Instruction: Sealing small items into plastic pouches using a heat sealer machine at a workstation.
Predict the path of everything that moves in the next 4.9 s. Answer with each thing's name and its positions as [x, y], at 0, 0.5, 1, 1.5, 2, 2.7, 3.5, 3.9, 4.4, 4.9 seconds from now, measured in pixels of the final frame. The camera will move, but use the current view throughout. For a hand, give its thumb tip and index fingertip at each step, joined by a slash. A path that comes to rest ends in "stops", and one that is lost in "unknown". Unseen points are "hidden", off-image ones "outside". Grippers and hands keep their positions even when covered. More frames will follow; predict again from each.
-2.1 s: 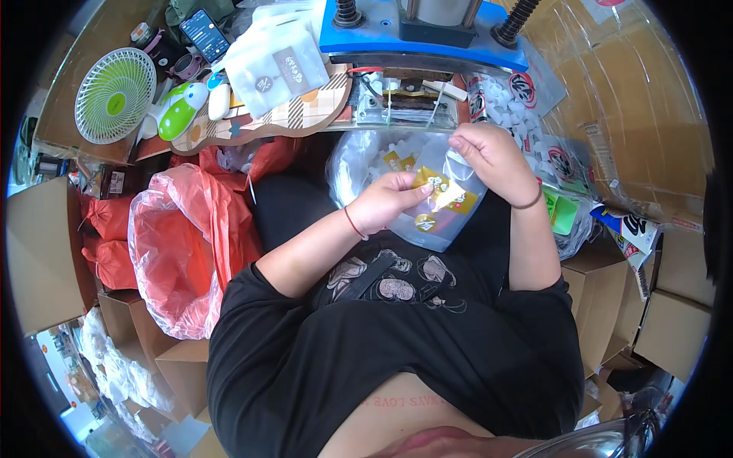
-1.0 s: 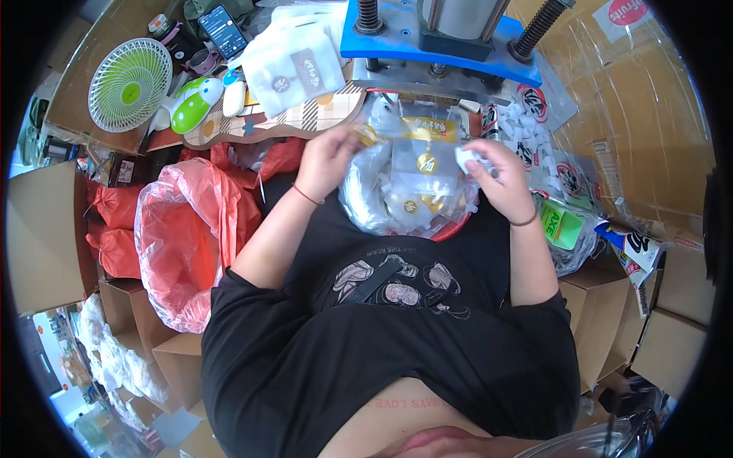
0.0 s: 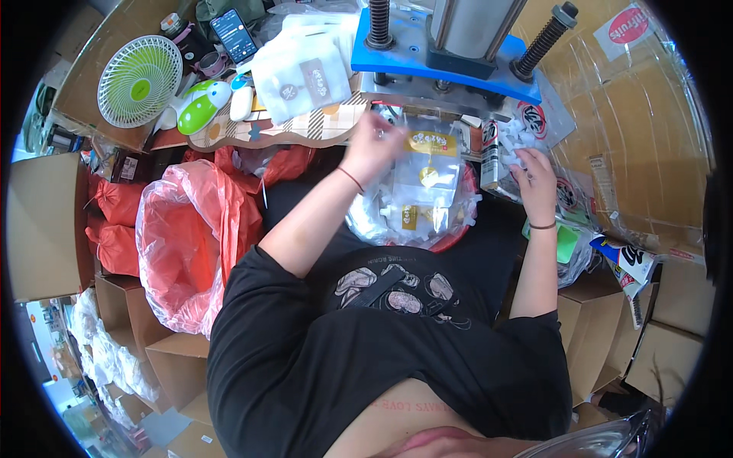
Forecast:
clear pouch with gold label: [302, 79] [379, 141] [446, 200] [423, 165] [423, 171] [423, 171] hidden hidden hidden hidden
clear pouch with gold label: hidden [304, 74] [304, 74] [304, 74] [308, 76] [325, 120] [448, 188] [435, 156] [435, 156] hidden
clear pouch with gold label: hidden hidden hidden hidden hidden hidden [309, 73] [309, 73] [379, 118] [453, 185]
white plastic spout: [515, 160] [488, 153] [468, 161] hidden hidden hidden hidden hidden hidden hidden
white plastic spout: hidden hidden hidden [482, 170] [469, 180] [502, 214] [464, 135] hidden hidden hidden
white plastic spout: hidden hidden hidden hidden hidden hidden hidden [519, 173] [505, 151] [473, 155]
left hand: [395, 125]/[384, 111] [364, 150]/[365, 139] [438, 202]/[447, 199] [422, 148]/[426, 144] [333, 72]/[317, 45] [331, 138]/[326, 116] [443, 192]/[452, 191] [417, 137]/[410, 124] [367, 137]/[368, 133] [442, 190]/[450, 188]
right hand: [517, 166]/[520, 148] [491, 157]/[492, 148] [468, 157]/[462, 145] [486, 170]/[484, 155] [466, 181]/[467, 167] [506, 220]/[492, 207] [503, 137]/[504, 126] [508, 178]/[510, 163] [497, 152]/[499, 140] [470, 153]/[470, 145]

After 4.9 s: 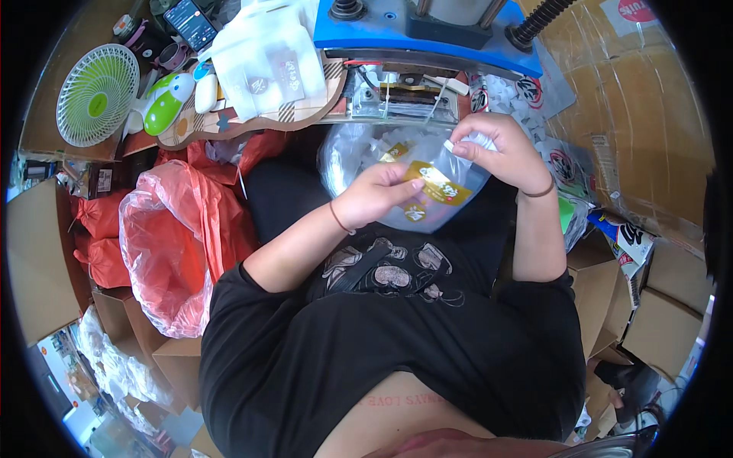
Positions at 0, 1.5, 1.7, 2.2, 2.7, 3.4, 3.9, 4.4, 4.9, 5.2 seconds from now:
clear pouch with gold label: [271, 74] [414, 184] [429, 185] [441, 199] [404, 147] [407, 150] hidden hidden hidden hidden
clear pouch with gold label: hidden [273, 77] [273, 77] [273, 77] [273, 77] [391, 135] [430, 186] [405, 144] [413, 143] [413, 143]
clear pouch with gold label: hidden hidden hidden hidden hidden [270, 76] [270, 76] [270, 76] [333, 105] [405, 140]
white plastic spout: hidden [432, 129] [456, 125] [460, 155] hidden hidden hidden hidden hidden hidden
white plastic spout: hidden hidden hidden hidden [486, 139] [430, 110] [445, 136] hidden hidden hidden
white plastic spout: hidden hidden hidden hidden hidden hidden hidden hidden [520, 125] [447, 115]
left hand: [422, 187]/[432, 183] [415, 170]/[420, 179] [427, 174]/[433, 183] [437, 185]/[447, 189] [394, 121]/[393, 109] [377, 151]/[381, 150] [426, 175]/[433, 178] [401, 126]/[407, 124] [320, 113]/[323, 107] [376, 150]/[380, 152]
right hand: [453, 146]/[453, 136] [437, 121]/[440, 118] [452, 124]/[453, 122] [459, 143]/[463, 141] [480, 140]/[475, 136] [432, 114]/[432, 118] [454, 125]/[453, 124] [499, 135]/[501, 121] [511, 132]/[516, 123] [450, 126]/[448, 118]

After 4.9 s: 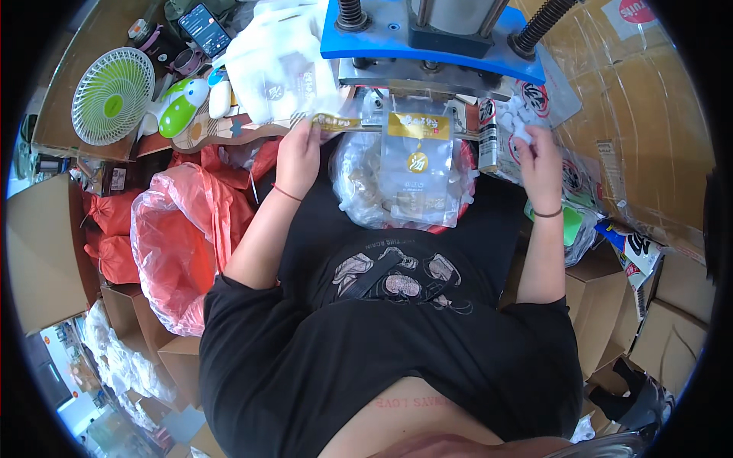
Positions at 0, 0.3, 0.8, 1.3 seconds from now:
clear pouch with gold label: [341, 119] [410, 152] [425, 182] [412, 155]
white plastic spout: [521, 134] [450, 128] [431, 122] hidden
left hand: [328, 127]/[331, 120] [382, 162]/[387, 163] [425, 175]/[433, 170] [336, 116]/[322, 102]
right hand: [513, 142]/[517, 133] [452, 138]/[450, 130] [496, 132]/[496, 118] [510, 148]/[514, 135]

